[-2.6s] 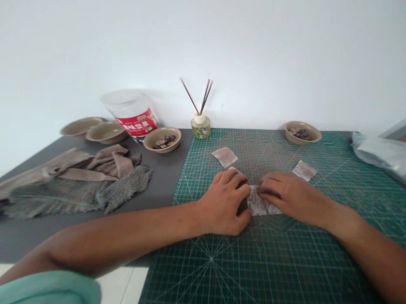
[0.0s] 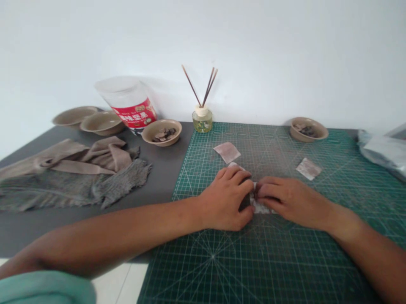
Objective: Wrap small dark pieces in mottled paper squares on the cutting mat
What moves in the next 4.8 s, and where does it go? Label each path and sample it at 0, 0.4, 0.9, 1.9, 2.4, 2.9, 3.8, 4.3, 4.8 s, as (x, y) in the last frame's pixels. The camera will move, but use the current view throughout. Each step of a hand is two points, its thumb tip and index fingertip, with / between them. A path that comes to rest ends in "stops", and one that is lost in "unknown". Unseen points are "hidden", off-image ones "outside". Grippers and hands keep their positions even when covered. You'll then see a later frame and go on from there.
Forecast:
right hand: (266, 197)/(264, 201) (266, 195)/(264, 201) (267, 199)/(266, 205) (267, 194)/(265, 198) (268, 207)/(270, 213) (264, 200)/(263, 205) (267, 199)/(266, 205) (265, 201)/(265, 205) (268, 192)/(265, 195)

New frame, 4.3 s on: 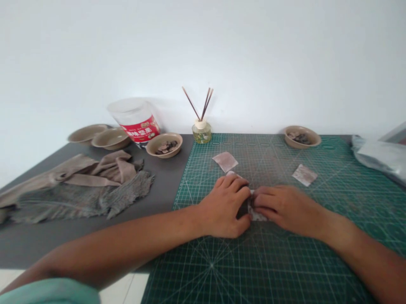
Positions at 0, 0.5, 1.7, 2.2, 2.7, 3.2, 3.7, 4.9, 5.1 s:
mottled paper square: (256, 209) (264, 206) (255, 205) (262, 206) (257, 205) (260, 209) (265, 204) (255, 206) (263, 206)
right hand: (263, 208)/(263, 212) (265, 199)/(263, 202) (262, 208)/(263, 213) (262, 203)/(262, 207) (264, 209)/(266, 215) (264, 203)/(263, 209) (266, 206)/(269, 211) (264, 212)/(264, 216) (267, 208)/(268, 214)

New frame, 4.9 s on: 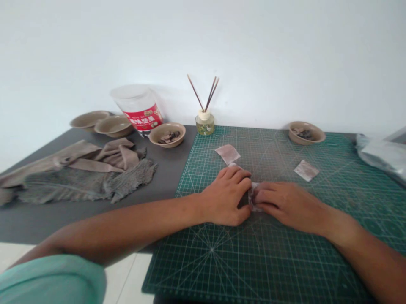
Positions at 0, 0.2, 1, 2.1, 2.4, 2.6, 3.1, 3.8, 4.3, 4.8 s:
mottled paper square: (255, 198) (263, 198) (255, 199) (262, 201) (255, 199) (265, 198) (256, 201) (260, 201) stops
right hand: (264, 204)/(263, 208) (267, 200)/(268, 207) (265, 200)/(265, 206) (267, 197)/(265, 202) (266, 204)/(264, 209) (268, 198)/(269, 205) (265, 200)/(263, 206) (266, 197)/(264, 202) (269, 202)/(270, 210) (267, 193)/(264, 197)

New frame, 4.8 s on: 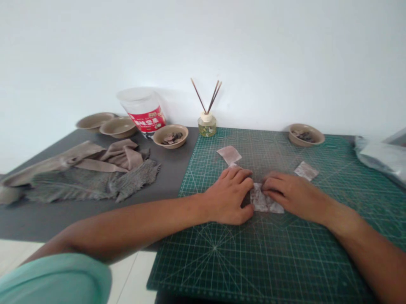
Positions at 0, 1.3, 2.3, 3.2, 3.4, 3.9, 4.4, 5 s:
small dark flat piece: hidden (263, 186) (265, 191) hidden hidden (263, 196) (265, 188) (264, 188)
left hand: (252, 209)/(253, 190) (258, 192)/(269, 180) (263, 201)/(268, 185) (265, 205)/(265, 200) (264, 202)/(261, 201) (257, 189)/(265, 190) (263, 199)/(266, 185) (263, 197)/(265, 186)
right hand: (269, 194)/(266, 198) (270, 186)/(266, 185) (273, 192)/(273, 191) (259, 206)/(269, 208) (259, 208)/(268, 212) (270, 201)/(272, 200) (272, 188)/(269, 182) (267, 190)/(265, 183)

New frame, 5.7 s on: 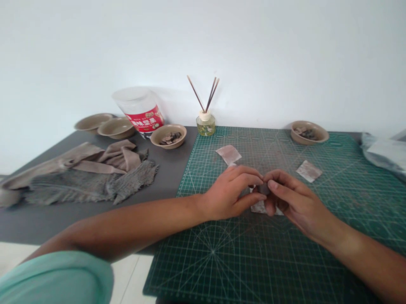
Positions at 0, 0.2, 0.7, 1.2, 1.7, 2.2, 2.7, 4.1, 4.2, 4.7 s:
small dark flat piece: (265, 189) (264, 187) (265, 187) (264, 188) (264, 194) (265, 198) hidden hidden hidden hidden
mottled paper square: (261, 205) (261, 205) (261, 205) (261, 205) (269, 200) (262, 202) (261, 203) (261, 199) (259, 202) (267, 201)
left hand: (265, 201)/(265, 187) (265, 200)/(265, 186) (265, 200)/(266, 184) (262, 199)/(266, 184) (256, 205)/(259, 187) (254, 206)/(254, 193) (253, 208)/(254, 190) (253, 208)/(256, 193) stops
right hand: (268, 182)/(263, 185) (268, 183)/(264, 183) (270, 184)/(266, 183) (269, 193)/(267, 186) (273, 190)/(271, 184) (262, 208)/(256, 195) (265, 203)/(259, 203) (269, 206)/(267, 210) (268, 202)/(264, 206) (268, 197)/(266, 199)

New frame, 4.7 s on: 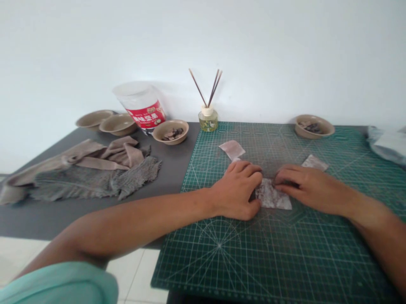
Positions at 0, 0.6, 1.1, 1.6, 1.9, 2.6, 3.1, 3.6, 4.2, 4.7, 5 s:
mottled paper square: (273, 195) (271, 199) (274, 195) (272, 200) (272, 200) (265, 198) (263, 194) (269, 198) (261, 195) (264, 193) (266, 194)
left hand: (258, 203)/(261, 189) (259, 203)/(262, 189) (259, 203)/(261, 189) (259, 203)/(262, 189) (260, 203)/(262, 189) (259, 203)/(261, 189) (257, 204)/(261, 189) (257, 204)/(261, 189) (257, 204)/(261, 189) (259, 209)/(263, 188) (262, 208)/(266, 196)
right hand: (274, 192)/(272, 194) (274, 192)/(270, 195) (276, 191)/(273, 195) (275, 191)/(272, 194) (274, 193)/(271, 195) (275, 196)/(273, 201) (271, 205)/(268, 210) (275, 197)/(271, 201) (274, 199)/(271, 204) (274, 205)/(274, 210) (275, 204)/(275, 209)

